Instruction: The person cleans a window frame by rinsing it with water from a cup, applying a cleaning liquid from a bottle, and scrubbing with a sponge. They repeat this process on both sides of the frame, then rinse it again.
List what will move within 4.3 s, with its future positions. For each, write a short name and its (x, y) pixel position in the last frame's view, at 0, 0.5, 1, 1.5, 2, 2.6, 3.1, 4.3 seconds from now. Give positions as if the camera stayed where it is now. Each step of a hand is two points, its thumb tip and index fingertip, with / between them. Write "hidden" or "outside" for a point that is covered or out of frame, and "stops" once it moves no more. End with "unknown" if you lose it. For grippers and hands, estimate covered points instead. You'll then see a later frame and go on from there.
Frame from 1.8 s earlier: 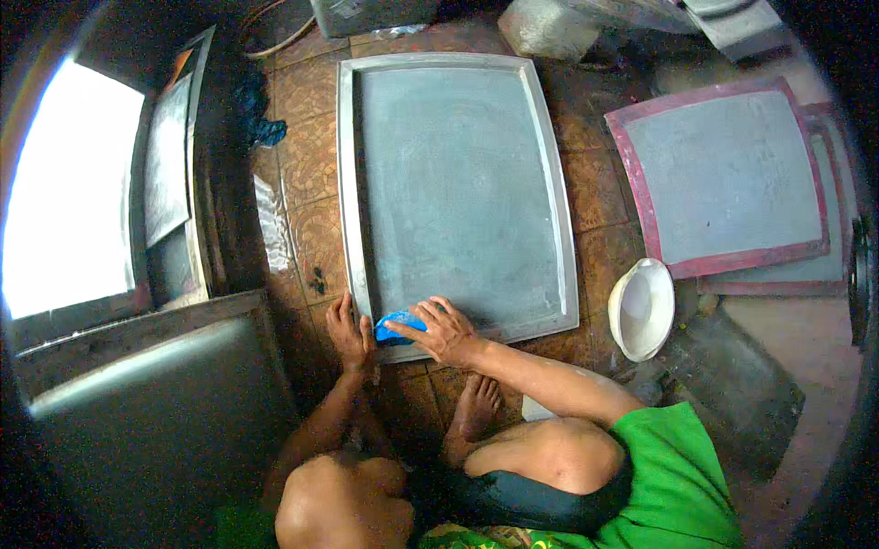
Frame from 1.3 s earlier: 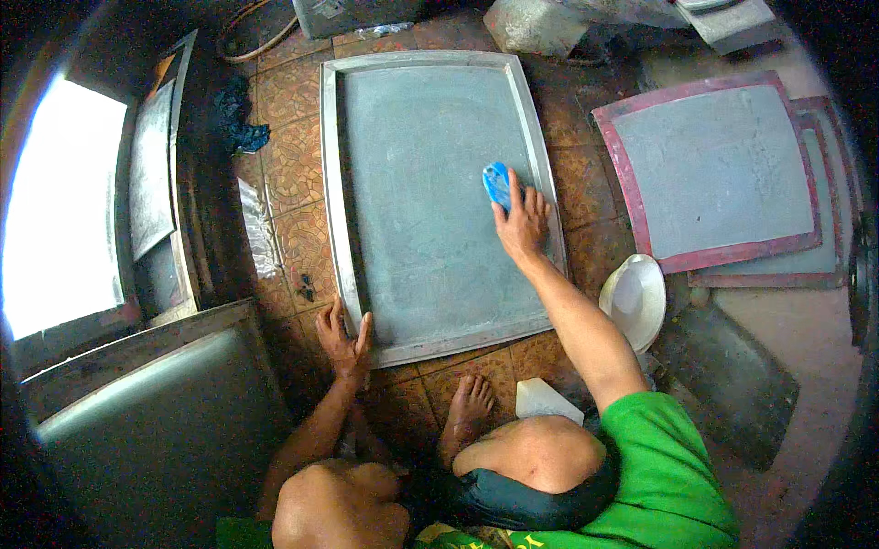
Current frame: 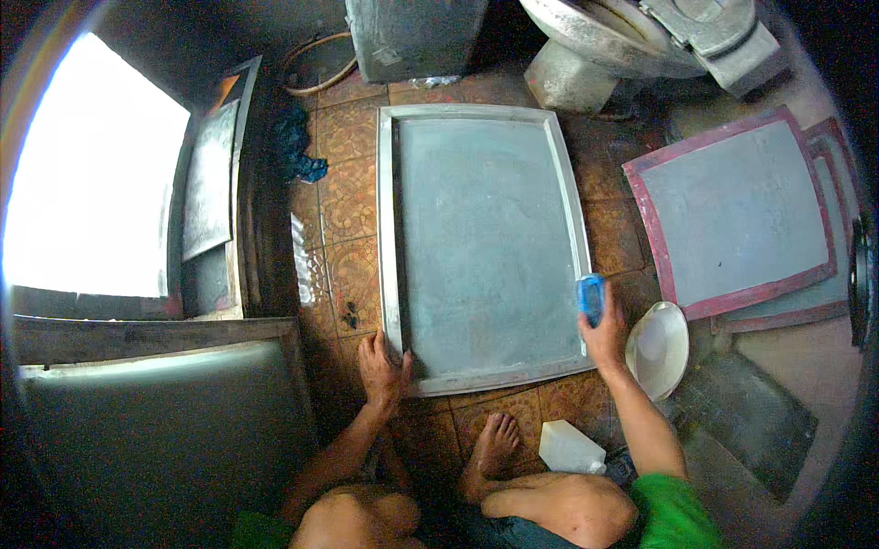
large framed mesh screen: (485, 247) (475, 238) (474, 256) (543, 230) (549, 232) (400, 266) (457, 232) (439, 226)
blue scrub brush: (591, 298) (619, 362) hidden hidden hidden (613, 340) stops
white plastic basin: (657, 351) (657, 351) (657, 351) (657, 351) (657, 351) (657, 351) (653, 349) (608, 267)
left hand: (407, 353)/(379, 328) (375, 341)/(351, 307) (361, 361)/(344, 322) (431, 353)/(428, 336) (508, 222)/(469, 163) (275, 276)/(281, 279) (354, 246)/(355, 268) (400, 380)/(365, 335)
right hand: (581, 314)/(608, 283) (576, 322)/(602, 299) (592, 288)/(581, 291) (686, 306)/(693, 281) (610, 298)/(644, 264) (626, 337)/(621, 322) (651, 381)/(643, 375) (632, 324)/(622, 309)

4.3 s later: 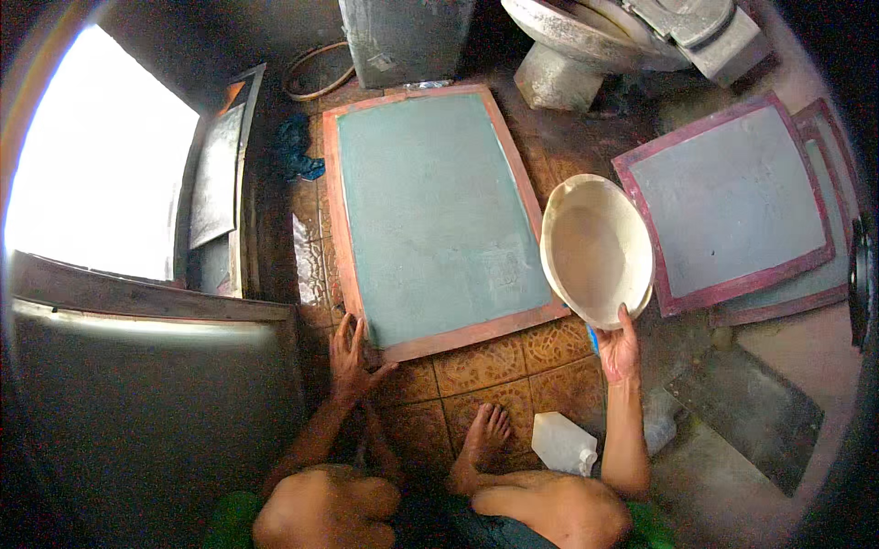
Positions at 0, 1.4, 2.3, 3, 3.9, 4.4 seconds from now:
blue scrub brush: (593, 338) (593, 338) (593, 338) (593, 338) (595, 303) (521, 249)
white plastic basin: (597, 251) (515, 189) (525, 188) (640, 289) (643, 302) (643, 302)
right hand: (623, 306)/(614, 293) (523, 232)/(567, 210) (526, 234)/(569, 213) (655, 326)/(644, 321) (574, 327)/(614, 300) (527, 280)/(543, 236)

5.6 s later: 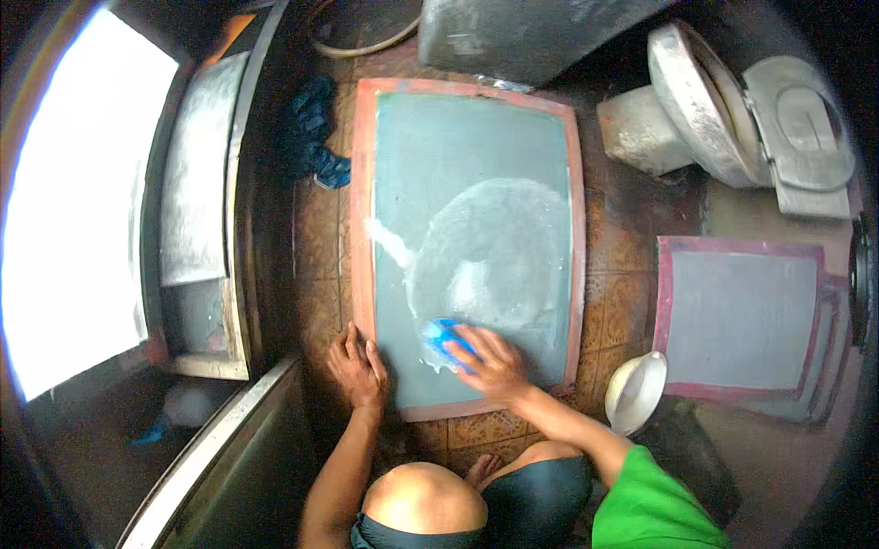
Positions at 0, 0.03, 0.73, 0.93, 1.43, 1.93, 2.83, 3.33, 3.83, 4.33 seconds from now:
blue scrub brush: (450, 343) (471, 342) (539, 330) (456, 337) (502, 314) (392, 223) (459, 156) (564, 142) (554, 136) (553, 125)
left hand: (369, 344)/(350, 326) (370, 344)/(351, 326) (366, 329)/(347, 313) (364, 327)/(345, 308) (358, 356)/(338, 340) (372, 364)/(347, 346) (380, 367)/(357, 344) stops
right hand: (459, 357)/(452, 329) (473, 351)/(470, 323) (526, 341)/(545, 314) (459, 348)/(467, 319) (497, 330)/(516, 301) (404, 238)/(390, 198) (462, 189)/(475, 147) (545, 162)/(572, 132) (533, 156)/(559, 123) (533, 142)/(562, 111)

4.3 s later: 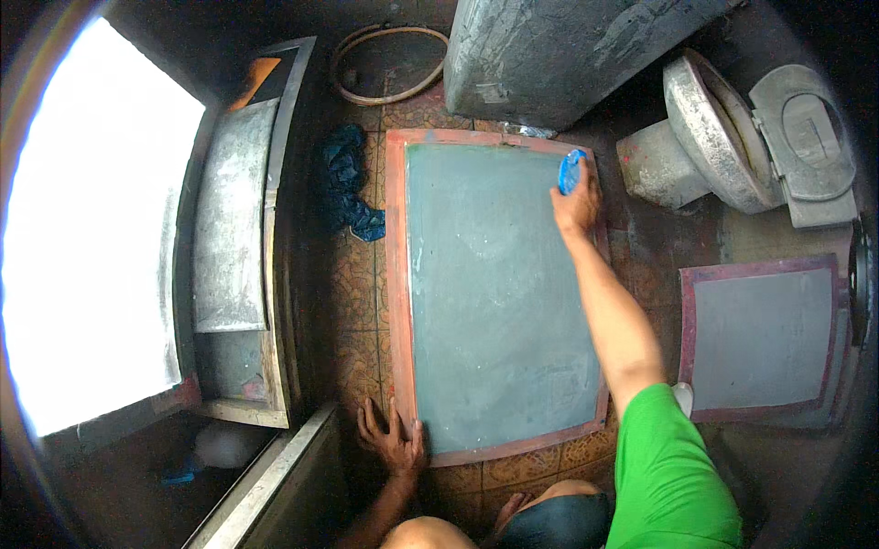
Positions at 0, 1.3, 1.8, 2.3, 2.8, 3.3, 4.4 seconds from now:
blue scrub brush: (570, 173) (402, 303) (477, 227) (536, 242) (570, 359) (548, 405) (497, 420)
left hand: (416, 422)/(393, 401) (412, 423)/(389, 402) (412, 422)/(388, 402) (411, 420)/(388, 399) (402, 415)/(385, 396) stops
right hand: (552, 191)/(577, 158) (427, 316)/(401, 283) (484, 258)/(490, 213) (525, 269)/(541, 227) (556, 372)/(571, 343) (537, 409)/(547, 390) (499, 423)/(503, 402)

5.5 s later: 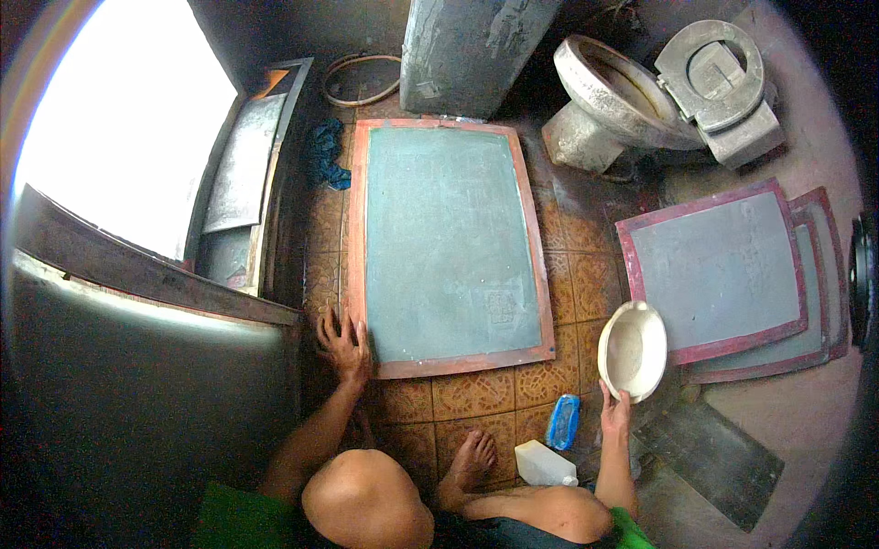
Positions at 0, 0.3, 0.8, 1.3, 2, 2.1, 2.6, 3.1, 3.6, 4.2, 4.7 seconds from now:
blue scrub brush: (563, 421) (563, 421) (563, 421) (563, 421) (563, 421) (563, 421) (563, 421) (562, 359) (514, 182) (468, 138) (508, 139)
white plastic basin: (632, 351) (610, 293) (545, 238) (511, 196) (541, 197) (585, 227) (632, 349) stops
left hand: (361, 324)/(348, 310) (360, 325)/(347, 309) (363, 323)/(350, 308) (366, 324)/(351, 307) (368, 323)/(352, 306) (366, 325)/(349, 308) (368, 320)/(346, 303) (350, 287)/(337, 277) (364, 289)/(355, 279) stops
right hand: (622, 388)/(619, 379) (615, 340)/(606, 333) (569, 272)/(574, 274) (536, 225)/(544, 230) (569, 245)/(575, 245) (606, 273)/(609, 273) (604, 395)/(607, 401) (544, 379)/(577, 346) (502, 209)/(529, 180) (464, 168)/(485, 138) (500, 163)/(524, 140)

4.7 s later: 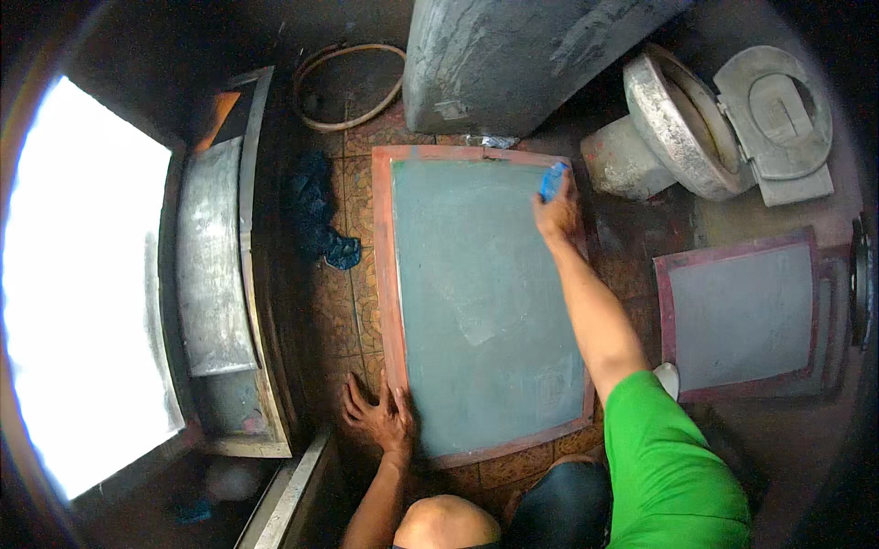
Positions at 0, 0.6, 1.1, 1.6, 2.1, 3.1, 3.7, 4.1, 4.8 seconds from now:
blue scrub brush: (552, 183) (420, 199) (387, 228) (416, 339) (410, 285) (582, 397) (586, 448) (595, 464) (595, 464)
left hand: (396, 389)/(383, 373) (395, 388)/(383, 371) (392, 390)/(379, 372) (393, 388)/(382, 369) (387, 388)/(378, 368) (369, 369)/(354, 354) (364, 372)/(352, 355) (375, 443)/(368, 434) (407, 452)/(406, 451)
right hand: (532, 199)/(561, 168) (431, 220)/(433, 170) (405, 242)/(385, 200) (430, 344)/(406, 310) (418, 300)/(411, 257) (564, 403)/(588, 375) (576, 459)/(598, 434) (548, 455)/(556, 438) (484, 462)/(486, 445)

